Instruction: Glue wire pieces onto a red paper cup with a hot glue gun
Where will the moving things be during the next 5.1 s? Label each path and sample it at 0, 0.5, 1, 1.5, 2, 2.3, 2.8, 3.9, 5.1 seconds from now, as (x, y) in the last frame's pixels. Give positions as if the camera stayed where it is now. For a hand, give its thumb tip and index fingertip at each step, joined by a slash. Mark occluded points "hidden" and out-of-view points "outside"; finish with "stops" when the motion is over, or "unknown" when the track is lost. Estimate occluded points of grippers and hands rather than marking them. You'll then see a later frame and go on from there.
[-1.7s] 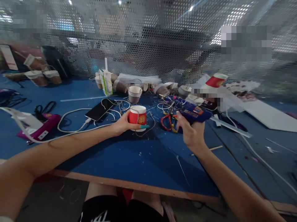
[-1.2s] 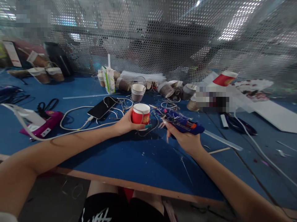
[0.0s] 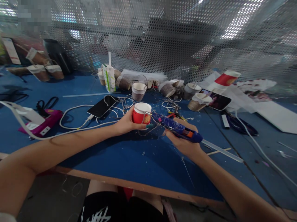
blue hot glue gun: (179, 128) (179, 128) (180, 128) (181, 128) (181, 127) (181, 126) (182, 125) (183, 123) (183, 123)
left hand: (148, 127)/(145, 109) (148, 127)/(145, 108) (149, 127)/(146, 103) (148, 126)/(146, 102) (148, 126)/(146, 104) (149, 126)/(145, 102) (148, 126)/(145, 102) (148, 127)/(145, 102) (147, 129)/(146, 106)
right hand: (164, 127)/(171, 135) (164, 127)/(171, 135) (165, 127)/(172, 136) (166, 127)/(173, 136) (170, 126)/(175, 135) (171, 125)/(173, 135) (171, 126)/(175, 134) (169, 124)/(176, 132) (170, 124)/(175, 130)

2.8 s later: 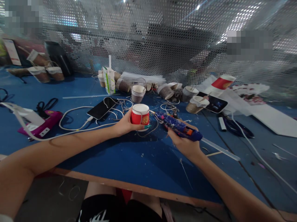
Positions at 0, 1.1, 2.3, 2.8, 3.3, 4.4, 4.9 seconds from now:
red paper cup: (140, 116) (141, 117) (141, 118) (142, 119) (142, 118) (146, 122) (146, 123)
blue hot glue gun: (180, 127) (180, 125) (181, 125) (179, 117) (165, 122) (161, 124) (161, 124)
left hand: (147, 128)/(144, 104) (147, 129)/(144, 105) (146, 131)/(145, 108) (146, 131)/(144, 107) (146, 127)/(144, 109) (148, 134)/(147, 114) (147, 135)/(148, 115)
right hand: (169, 127)/(173, 135) (167, 126)/(174, 134) (168, 126)/(173, 132) (171, 119)/(176, 124) (165, 128)/(171, 116) (169, 123)/(159, 131) (189, 126)/(168, 133)

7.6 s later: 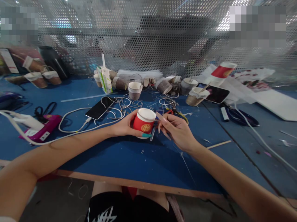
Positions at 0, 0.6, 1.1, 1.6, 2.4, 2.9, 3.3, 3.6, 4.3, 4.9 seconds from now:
red paper cup: (144, 123) (145, 123) (145, 123) (146, 123) (145, 123) (145, 124) (145, 124) (145, 122) (138, 115) (141, 118)
left hand: (144, 137)/(149, 113) (143, 136)/(149, 113) (142, 135)/(149, 113) (141, 133)/(151, 114) (143, 138)/(151, 113) (141, 137)/(150, 114) (141, 137)/(150, 113) (140, 135)/(149, 113) (132, 121)/(142, 113) (131, 122)/(146, 116)
right hand: (160, 117)/(161, 127) (161, 117)/(161, 128) (160, 116)/(161, 127) (160, 117)/(160, 127) (159, 118)/(160, 128) (159, 117)/(160, 127) (159, 117)/(160, 126) (159, 115)/(159, 124) (156, 123)/(153, 129) (171, 99)/(167, 114)

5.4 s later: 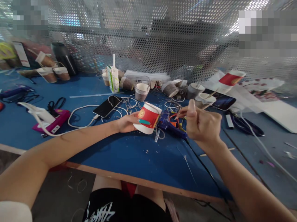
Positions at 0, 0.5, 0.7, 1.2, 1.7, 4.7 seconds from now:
left hand: (140, 122)/(152, 115) (147, 128)/(151, 111) (148, 130)/(152, 112) (148, 130)/(152, 113) (148, 129)/(151, 112) (139, 119)/(150, 112)

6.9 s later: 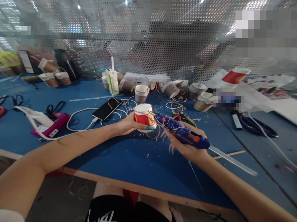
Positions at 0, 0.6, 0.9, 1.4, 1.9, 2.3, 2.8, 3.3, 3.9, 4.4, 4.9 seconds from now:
blue hot glue gun: (183, 132) (179, 134) (180, 134) (180, 135) (180, 134) (182, 132) (184, 132) (186, 131) (187, 130) (187, 129) (177, 127)
right hand: (166, 130)/(170, 133) (167, 132)/(171, 137) (168, 132)/(173, 139) (168, 132)/(174, 141) (169, 132)/(176, 140) (171, 133)/(178, 140) unknown

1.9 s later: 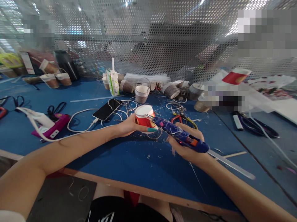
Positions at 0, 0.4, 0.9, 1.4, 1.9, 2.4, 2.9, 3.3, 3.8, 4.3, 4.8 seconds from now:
red paper cup: (146, 118) (146, 118) (146, 118) (146, 118) (146, 119) (146, 119) (147, 118) (148, 118) (148, 117) (151, 122) (152, 125)
blue hot glue gun: (181, 135) (182, 133) (185, 133) (187, 132) (188, 131) (188, 130) (178, 128) (172, 127) (171, 125) stops
left hand: (152, 132)/(152, 117) (150, 131)/(151, 117) (151, 131)/(152, 115) (150, 131)/(152, 117) (149, 132)/(152, 116) (149, 134)/(155, 114) (148, 130)/(152, 117) (148, 125)/(149, 116) (148, 125)/(149, 116) (152, 130)/(152, 119) (152, 133)/(155, 120)

